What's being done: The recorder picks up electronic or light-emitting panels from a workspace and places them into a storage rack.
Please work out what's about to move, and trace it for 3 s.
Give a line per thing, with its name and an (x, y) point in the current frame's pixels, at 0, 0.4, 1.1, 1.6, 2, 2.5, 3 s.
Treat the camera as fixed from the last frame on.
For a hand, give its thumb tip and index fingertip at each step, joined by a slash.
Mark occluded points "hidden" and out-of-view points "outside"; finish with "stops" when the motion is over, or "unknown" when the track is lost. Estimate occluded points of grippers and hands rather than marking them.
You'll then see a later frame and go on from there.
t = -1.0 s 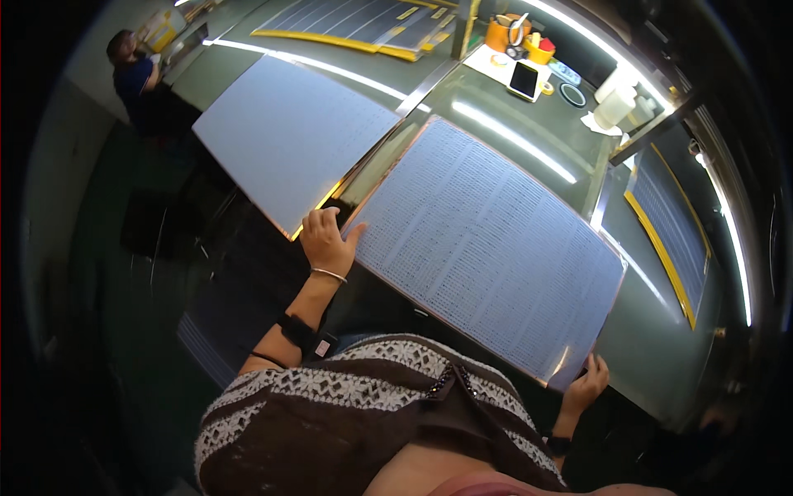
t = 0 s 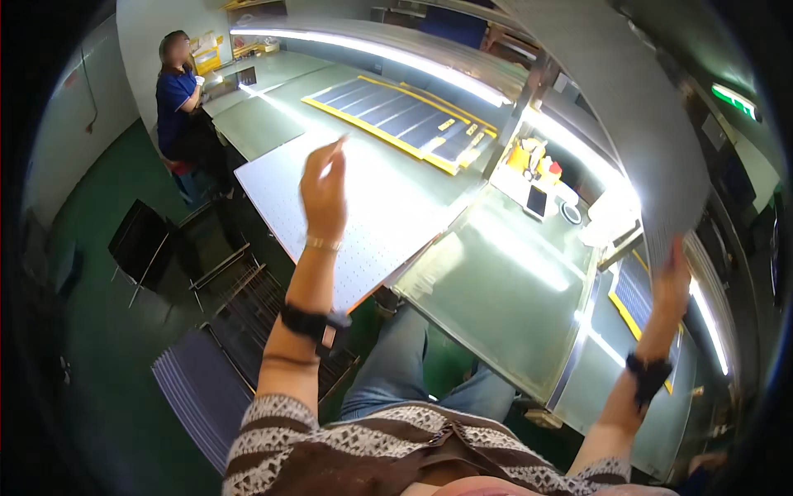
blue-grey panel with copper edge: (632, 112) (480, 7) (291, 229) (264, 289) (277, 316) (279, 314) (264, 322)
left hand: (350, 147)/(355, 135) (310, 268)/(326, 273) (276, 309)/(280, 300) (334, 445)/(339, 444) (332, 382)/(352, 379) (340, 379)/(345, 375) (316, 389)/(325, 394)
right hand: (679, 262)/(679, 248) (544, 27)/(536, 24) (342, 211)/(349, 220) (287, 285)/(302, 289) (301, 327)/(313, 332) (301, 334)/(313, 337) (298, 347)/(313, 346)

